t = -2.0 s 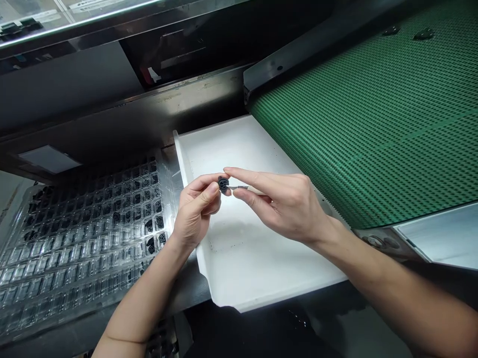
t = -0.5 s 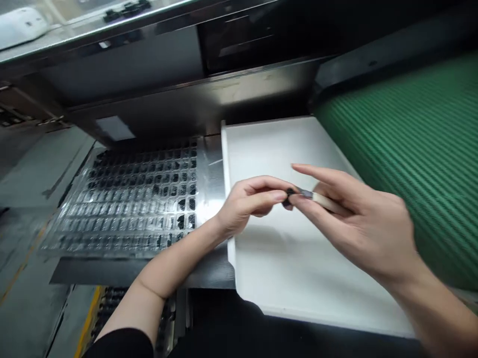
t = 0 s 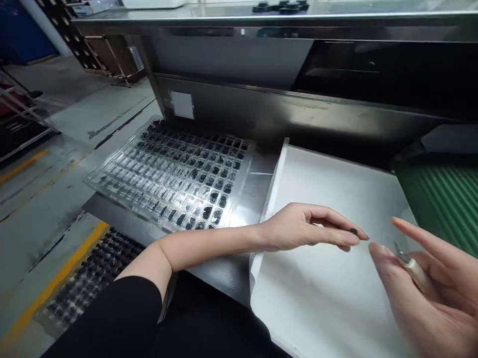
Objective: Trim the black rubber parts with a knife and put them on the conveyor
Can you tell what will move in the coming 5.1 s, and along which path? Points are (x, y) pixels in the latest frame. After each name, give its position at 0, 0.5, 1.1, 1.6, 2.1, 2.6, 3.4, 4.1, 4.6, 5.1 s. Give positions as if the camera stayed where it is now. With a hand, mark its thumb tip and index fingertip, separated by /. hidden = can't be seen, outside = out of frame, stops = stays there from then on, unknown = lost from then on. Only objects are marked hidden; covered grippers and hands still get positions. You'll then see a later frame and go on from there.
utility knife: (404, 269) (386, 269) (367, 268) (369, 271) (369, 273) (348, 264) (417, 275) (423, 276) (431, 272) (427, 277)
small black rubber part: (353, 233) (239, 186) (186, 165) hidden hidden hidden hidden hidden hidden hidden
small black rubber part: hidden hidden hidden hidden (234, 188) (321, 239) (367, 242) stops
left hand: (374, 249)/(365, 239) (343, 229)/(334, 227) (189, 169)/(189, 166) (195, 170)/(197, 173) (226, 147)/(255, 167) (310, 183)/(362, 214) (373, 252)/(379, 236) (373, 256)/(381, 241) (366, 249)/(374, 237) (368, 256)/(375, 238)

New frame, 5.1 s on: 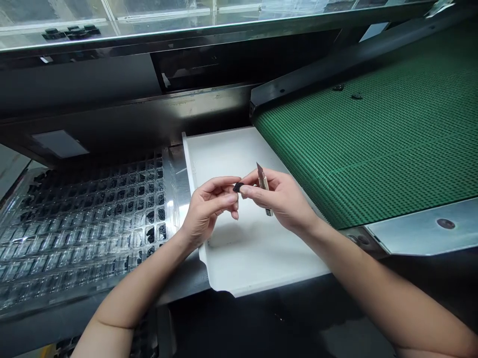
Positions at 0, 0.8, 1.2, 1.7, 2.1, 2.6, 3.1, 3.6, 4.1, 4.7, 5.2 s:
utility knife: (264, 187) (253, 184) (254, 190) (251, 190) (250, 189) (249, 190) (247, 188) (255, 193) (249, 193) (254, 186) (258, 194)
small black rubber part: (238, 187) (230, 184) (230, 185) (229, 187) (229, 187) (229, 187) (229, 188) (233, 190) (237, 191) (227, 191) (199, 185)
left hand: (238, 195)/(240, 180) (228, 181)/(234, 179) (227, 180)/(234, 181) (227, 181)/(232, 183) (227, 181)/(233, 183) (226, 182)/(231, 185) (226, 181)/(231, 187) (230, 185)/(236, 186) (239, 195)/(238, 187) (232, 182)/(229, 195) (200, 190)/(198, 180)
right hand: (238, 190)/(242, 187) (251, 182)/(240, 170) (241, 190)/(232, 174) (240, 191)/(230, 175) (243, 189)/(235, 177) (241, 191)/(234, 177) (244, 190)/(232, 179) (239, 196)/(234, 177) (235, 190)/(233, 185) (239, 183)/(240, 176) (244, 191)/(237, 175)

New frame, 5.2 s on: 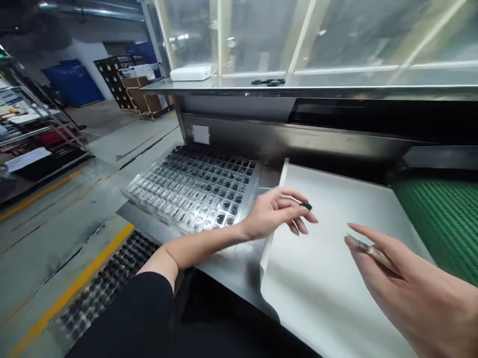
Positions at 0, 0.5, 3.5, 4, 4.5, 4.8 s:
utility knife: (376, 256) (356, 258) (306, 256) (305, 268) (309, 277) (309, 276)
small black rubber part: (307, 205) (188, 175) hidden hidden hidden hidden
left hand: (314, 209)/(303, 201) (198, 176)/(198, 175) unknown
right hand: (353, 241)/(354, 222) (343, 248)/(339, 229) (293, 252)/(289, 236) (289, 263)/(283, 247) (286, 268)/(273, 253) (289, 271)/(282, 263)

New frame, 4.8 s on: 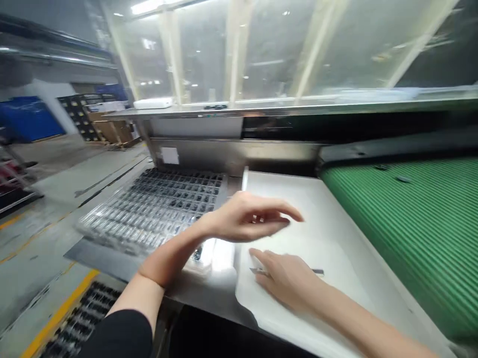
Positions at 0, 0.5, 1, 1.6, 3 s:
small black rubber part: (382, 167) (382, 167) (378, 166) (375, 164) (246, 182)
left hand: (288, 227)/(299, 226) (343, 176)/(353, 175) (410, 178)/(396, 175) (374, 165)/(376, 163) (222, 198)/(202, 210)

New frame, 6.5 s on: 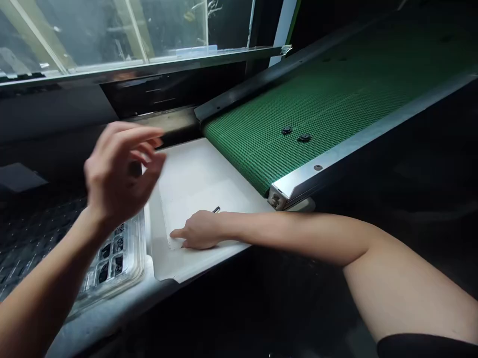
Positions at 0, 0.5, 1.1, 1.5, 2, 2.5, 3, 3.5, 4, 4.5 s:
utility knife: (209, 216) (203, 220) (204, 220) (205, 220) (206, 223) (193, 189) (188, 187) (187, 183) (189, 188) (187, 190)
small black rubber part: (287, 130) (279, 122) hidden hidden hidden hidden hidden hidden (153, 181) hidden
small black rubber part: (304, 138) (304, 138) (303, 134) (299, 139) (200, 135) (149, 180) (170, 184) (169, 183) stops
left hand: (161, 159)/(159, 137) (288, 130)/(288, 123) (303, 140)/(299, 140) (296, 141)/(293, 145) (198, 128)/(196, 129) (142, 177)/(146, 175) (167, 179)/(173, 179) (165, 178)/(169, 179) (161, 180)/(168, 173) (166, 178)/(175, 178)
right hand: (183, 244)/(178, 237) (183, 247)/(179, 243) (187, 244)/(180, 245) (184, 248)/(178, 244) (186, 247)/(179, 241) (176, 180)/(175, 178) (169, 181)/(172, 178) (167, 183)/(173, 179) (168, 178)/(181, 180) (166, 180)/(181, 186)

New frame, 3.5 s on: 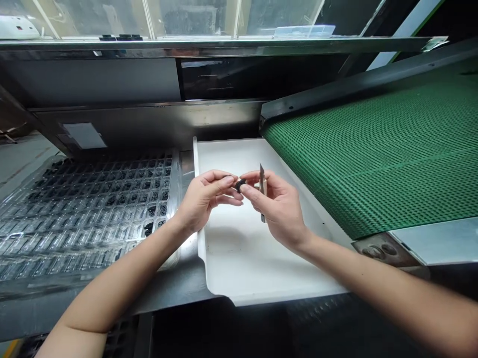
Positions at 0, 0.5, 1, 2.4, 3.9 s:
utility knife: (262, 192) (263, 198) (262, 201) (251, 190) (252, 191)
left hand: (239, 178)/(236, 179) (233, 179)/(237, 172) (243, 179)/(243, 179) (234, 177)/(232, 187) (235, 179)/(231, 190)
right hand: (239, 185)/(242, 180) (244, 180)/(249, 184) (243, 182)/(248, 191) (245, 190)/(235, 176) (246, 191)/(234, 177)

